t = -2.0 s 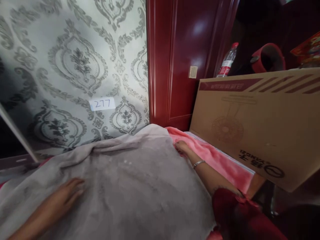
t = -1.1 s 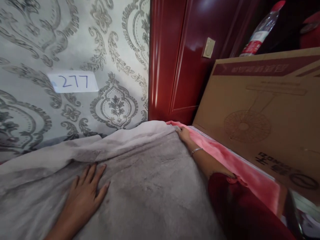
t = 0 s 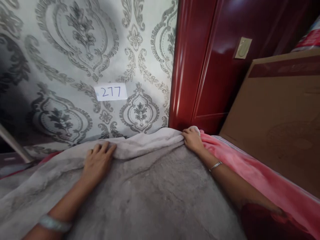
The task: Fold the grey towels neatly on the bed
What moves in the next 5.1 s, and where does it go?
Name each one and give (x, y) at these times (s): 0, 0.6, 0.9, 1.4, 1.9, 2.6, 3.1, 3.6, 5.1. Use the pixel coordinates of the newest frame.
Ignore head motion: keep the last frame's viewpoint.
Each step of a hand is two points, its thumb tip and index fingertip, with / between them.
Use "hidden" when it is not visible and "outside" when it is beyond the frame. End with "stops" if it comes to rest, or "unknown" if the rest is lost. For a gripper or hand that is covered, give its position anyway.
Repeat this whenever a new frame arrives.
grey plush towel: (138, 193) (139, 197) (135, 201) (129, 200) (130, 199) (130, 200) (133, 202) (126, 210) (114, 216)
left hand: (110, 156)/(115, 149) (107, 145)/(101, 141) (98, 152)/(101, 147) (61, 166)/(58, 163) (51, 165)/(49, 161) (57, 162)/(63, 155) (64, 165)/(59, 159) (118, 172)/(119, 157) unknown
right hand: (186, 137)/(181, 134) (178, 135)/(176, 132) (178, 137)/(177, 135) (177, 136)/(176, 135) (179, 135)/(178, 131) (174, 136)/(175, 130) (178, 139)/(176, 136) (129, 187)/(122, 172) outside

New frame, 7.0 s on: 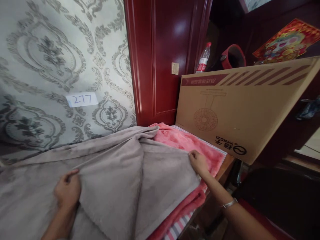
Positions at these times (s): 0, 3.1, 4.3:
grey plush towel: (105, 183) (108, 183) (102, 192)
left hand: (76, 175)/(78, 170) (88, 173)/(90, 172) (87, 173)/(90, 169)
right hand: (189, 153)/(187, 157) (153, 130)/(153, 129) (194, 166)/(195, 170)

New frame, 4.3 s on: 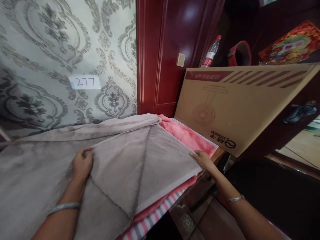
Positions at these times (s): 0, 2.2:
left hand: (92, 153)/(93, 150) (105, 175)/(104, 162)
right hand: (188, 155)/(189, 158) (163, 129)/(164, 129)

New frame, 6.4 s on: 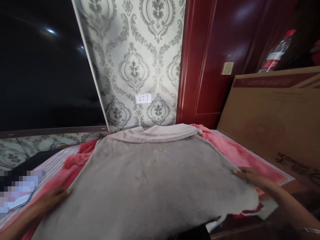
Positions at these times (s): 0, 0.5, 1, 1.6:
grey plush towel: (147, 173) (151, 166) (151, 162) (149, 155)
left hand: (75, 191)/(66, 199) (100, 148)/(99, 148) unknown
right hand: (230, 170)/(234, 175) (205, 143)/(206, 141) (175, 131)/(173, 126) (155, 119)/(154, 118)

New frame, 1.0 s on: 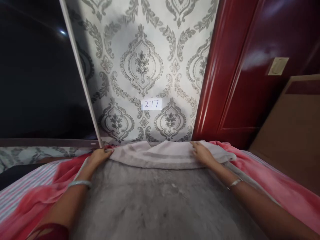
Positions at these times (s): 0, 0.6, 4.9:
grey plush towel: (158, 197) (155, 187) (168, 223)
right hand: (193, 150)/(189, 143) (165, 132)/(163, 129) unknown

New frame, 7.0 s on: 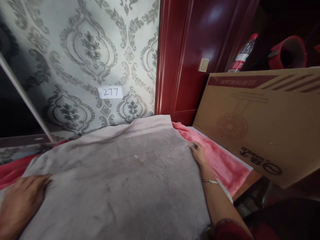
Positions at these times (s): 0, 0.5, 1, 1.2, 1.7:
grey plush towel: (125, 180) (124, 182) (129, 190) stops
right hand: (189, 144)/(188, 144) (186, 145)/(186, 141) (172, 154)/(170, 150) (172, 155)/(172, 153) (173, 155)/(173, 153)

